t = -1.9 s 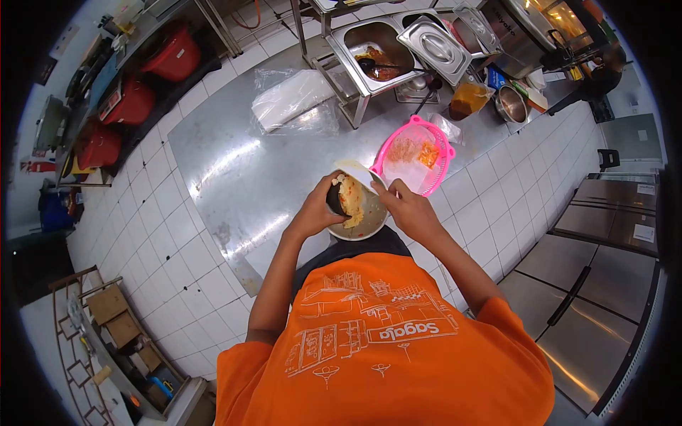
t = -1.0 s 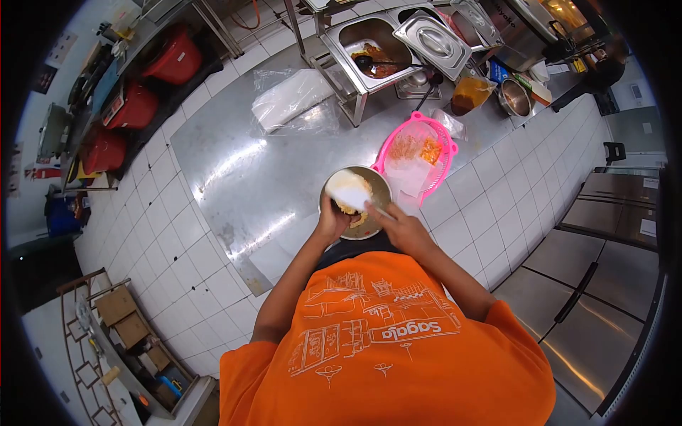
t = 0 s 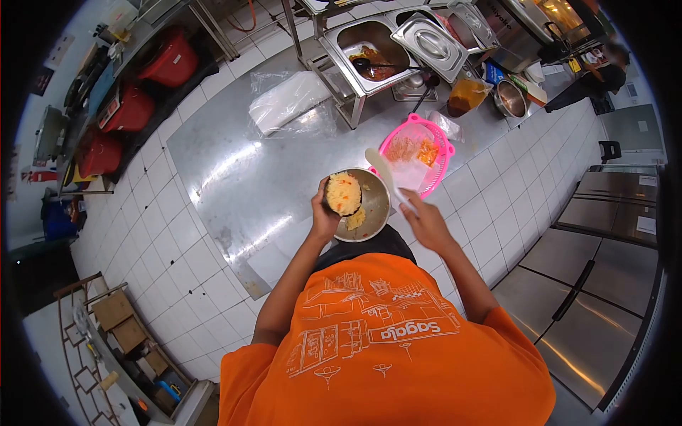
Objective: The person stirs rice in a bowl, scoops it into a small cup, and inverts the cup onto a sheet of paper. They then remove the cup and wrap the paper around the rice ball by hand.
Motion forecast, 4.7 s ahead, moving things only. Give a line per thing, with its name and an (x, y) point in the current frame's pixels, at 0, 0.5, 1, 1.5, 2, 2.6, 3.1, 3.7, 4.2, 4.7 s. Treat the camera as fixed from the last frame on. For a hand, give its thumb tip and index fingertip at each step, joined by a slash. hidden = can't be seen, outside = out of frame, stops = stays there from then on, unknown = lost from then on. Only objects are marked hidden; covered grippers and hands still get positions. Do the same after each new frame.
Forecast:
small black cup: (338, 197) (337, 200) (320, 204) (311, 200) (317, 194) (320, 195) (303, 196) (348, 191) (341, 194) (340, 204)
white rice paddle: (386, 177) (359, 202) (372, 185) (351, 203) (361, 197) (363, 204) (362, 211) (374, 180) (377, 186) (361, 198)
yellow rice ball: (343, 194) (341, 196) (322, 202) (313, 198) (319, 192) (321, 192) (304, 192) (353, 184) (343, 190) (346, 201)
left hand: (316, 187)/(336, 176) (323, 182)/(345, 177) (298, 193)/(318, 185) (289, 193)/(312, 182) (293, 184)/(317, 174) (296, 184)/(320, 175) (282, 189)/(305, 176) (329, 176)/(351, 173) (319, 181)/(339, 171) (325, 189)/(344, 183)
right hand: (402, 207)/(397, 190) (389, 210)/(388, 226) (403, 197)/(400, 188) (375, 217)/(372, 210) (378, 209)/(379, 208) (373, 201)/(376, 200) (373, 202)/(373, 204) (404, 213)/(389, 191) (398, 229)/(389, 201) (386, 231)/(373, 209)

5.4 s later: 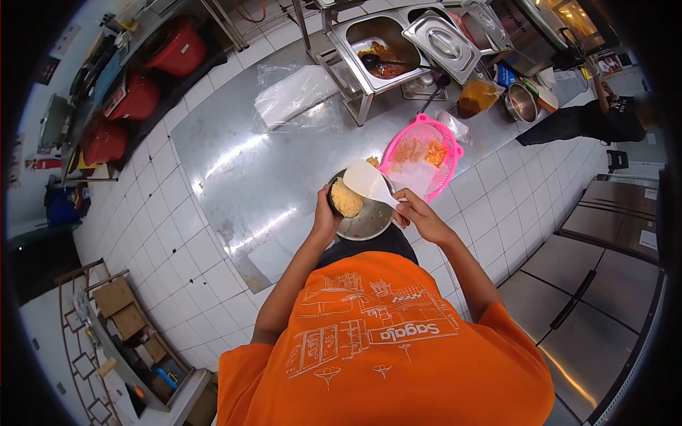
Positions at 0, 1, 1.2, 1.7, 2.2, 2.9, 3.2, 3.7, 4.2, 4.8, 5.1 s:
small black cup: (340, 200) (336, 204) (333, 208) (304, 209) (310, 207) (309, 207) (302, 208) (328, 199) (333, 198) (335, 198) (342, 198)
white rice paddle: (374, 186) (372, 178) (383, 145) (362, 168) (356, 188) (352, 211) (357, 185) (360, 190) (351, 186) (369, 178) (389, 178)
yellow rice ball: (346, 197) (339, 202) (336, 206) (306, 206) (312, 204) (311, 205) (305, 205) (331, 197) (337, 195) (340, 195) (347, 195)
left hand: (325, 184)/(344, 179) (317, 190)/(337, 184) (313, 193)/(332, 188) (282, 201)/(303, 187) (289, 196)/(310, 185) (287, 198)/(308, 185) (278, 200)/(298, 188) (313, 183)/(337, 174) (311, 183)/(328, 172) (314, 183)/(335, 175) (322, 181)/(345, 175)
right hand: (398, 206)/(395, 206) (390, 190)/(389, 193) (402, 148)/(402, 141) (385, 171)/(386, 168) (374, 191)/(375, 191) (366, 199)/(368, 201) (380, 191)/(377, 184) (390, 209)/(380, 192) (373, 224)/(362, 202) (396, 207)/(387, 187) (401, 193)/(398, 210)

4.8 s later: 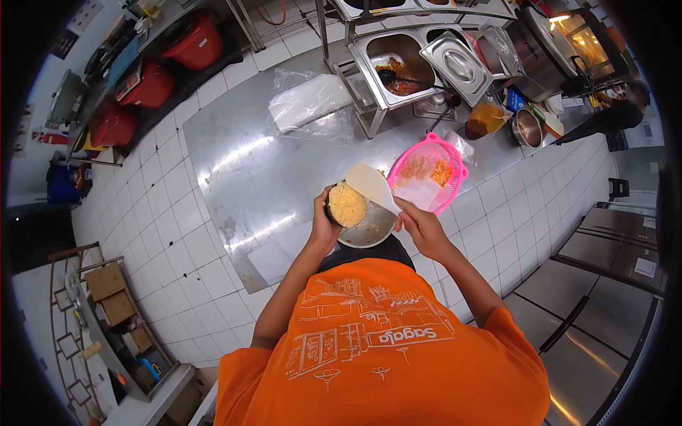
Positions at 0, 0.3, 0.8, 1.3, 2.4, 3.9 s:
small black cup: (341, 207) (347, 208) (350, 214) (349, 218) (339, 200) (345, 210)
white rice paddle: (376, 190) (395, 192) (370, 213) (368, 198) (368, 190) (366, 197)
yellow rice ball: (346, 204) (353, 204) (356, 213) (354, 219) (344, 196) (351, 209)
left hand: (322, 190)/(343, 184) (330, 188)/(352, 185) (343, 192)/(358, 191) (345, 190)/(361, 194) (322, 190)/(341, 179) (327, 190)/(348, 184)
right hand: (400, 220)/(393, 200) (405, 207)/(401, 224) (382, 216)/(386, 234) (382, 194)/(396, 221) (384, 200)/(385, 206) (383, 198)/(389, 216)

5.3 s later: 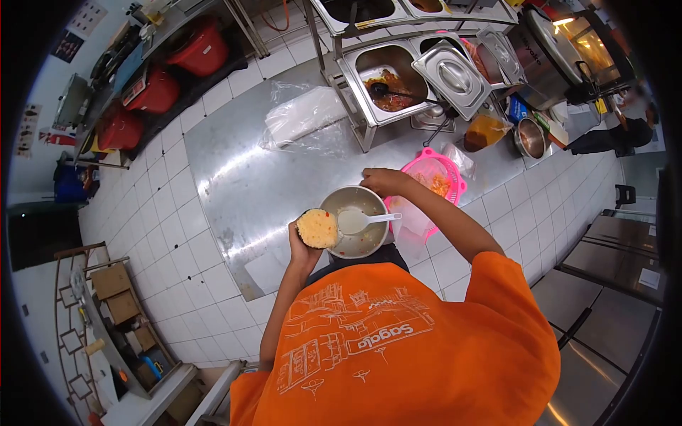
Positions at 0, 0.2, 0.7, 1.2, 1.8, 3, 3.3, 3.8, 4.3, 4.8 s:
small black cup: (315, 231) (323, 224) (324, 226) (305, 229) (309, 242) (300, 249) (304, 242) (317, 230) (315, 238) (295, 262)
white wrapping paper sheet: (266, 268) (266, 268) (266, 268) (266, 268) (266, 268) (266, 268) (266, 268) (266, 268) (283, 264) (274, 245)
yellow rice ball: (318, 228) (326, 222) (326, 222) (307, 227) (310, 239) (301, 245) (305, 239) (316, 227) (314, 234) (295, 260)
left hand: (297, 219)/(319, 210) (305, 213)/(325, 205) (306, 214)/(326, 205) (287, 221)/(306, 209) (284, 228)/(308, 219) (276, 242)/(295, 230) (277, 238)/(295, 230) (285, 285)/(279, 277) (268, 271)/(267, 270) (262, 259)/(257, 251)
right hand: (373, 195)/(368, 190) (374, 190)/(370, 182) (371, 187)/(364, 177) (376, 181)/(375, 175) (305, 272)/(299, 209) (319, 265)/(303, 228) (302, 268)/(296, 222) (312, 256)/(312, 213) (314, 262)/(309, 219) (292, 284)/(295, 244)

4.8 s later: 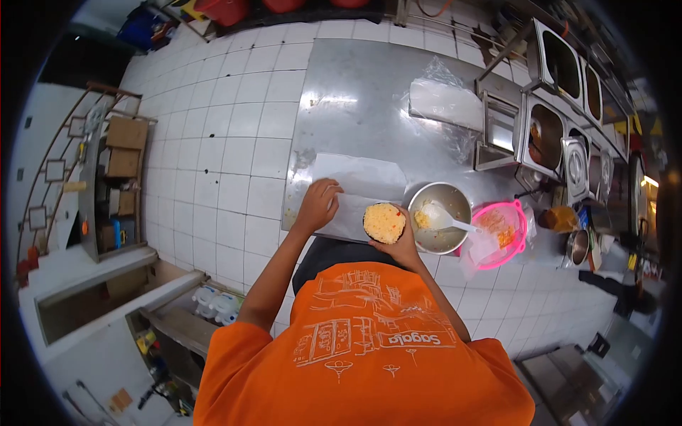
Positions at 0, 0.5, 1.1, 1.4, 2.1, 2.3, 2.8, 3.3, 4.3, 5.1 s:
small black cup: (384, 225) (373, 216) (345, 193) (346, 192) (351, 191) (349, 191) (348, 194) (376, 198) (439, 208) (439, 208)
white wrapping paper sheet: (356, 195) (353, 197) (353, 197) (353, 197) (353, 197) (353, 197) (353, 197) (353, 197) (353, 202) (350, 213)
yellow rice ball: (384, 223) (366, 210) hidden hidden hidden hidden hidden (345, 203) stops
left hand: (340, 201)/(340, 190) (333, 218)/(327, 179) (316, 197)/(317, 177) (317, 197)/(318, 175) (318, 195)/(320, 174) (319, 196)/(320, 174) (320, 199)/(320, 177) (319, 203)/(322, 179) (342, 171)/(345, 159) (319, 196)/(321, 195)
right hand: (369, 243)/(392, 208) (354, 227)/(379, 203) (327, 201)/(340, 181) (335, 203)/(336, 186) (334, 192)/(335, 185) (332, 196)/(332, 188) (343, 209)/(333, 185) (368, 213)/(374, 181) (378, 177)/(376, 169) (377, 208)/(374, 203)

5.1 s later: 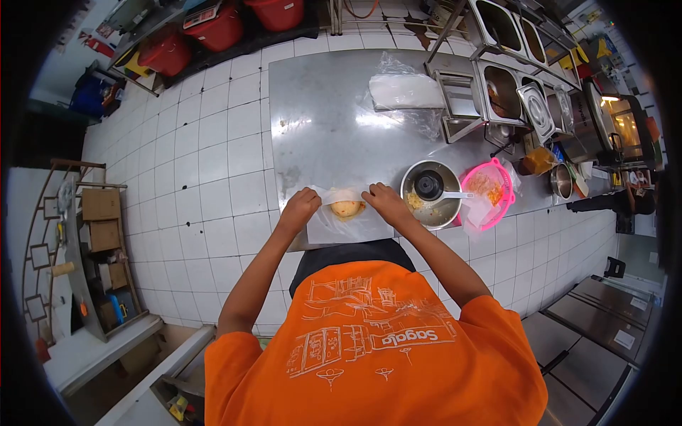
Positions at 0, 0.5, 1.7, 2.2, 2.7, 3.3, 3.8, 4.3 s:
left hand: (316, 206)/(318, 205) (314, 209)/(319, 201) (312, 199)/(320, 186) (320, 206)/(326, 191) (321, 216)/(324, 211) (326, 222)/(327, 212) (330, 232)/(331, 218) (327, 212)/(323, 212)
right hand: (374, 202)/(370, 198) (375, 205)/(371, 201) (372, 228)/(366, 211) (372, 218)/(367, 209) (376, 209)/(372, 204) (373, 236)/(369, 224) (371, 224)/(369, 211) (368, 209)/(373, 206)

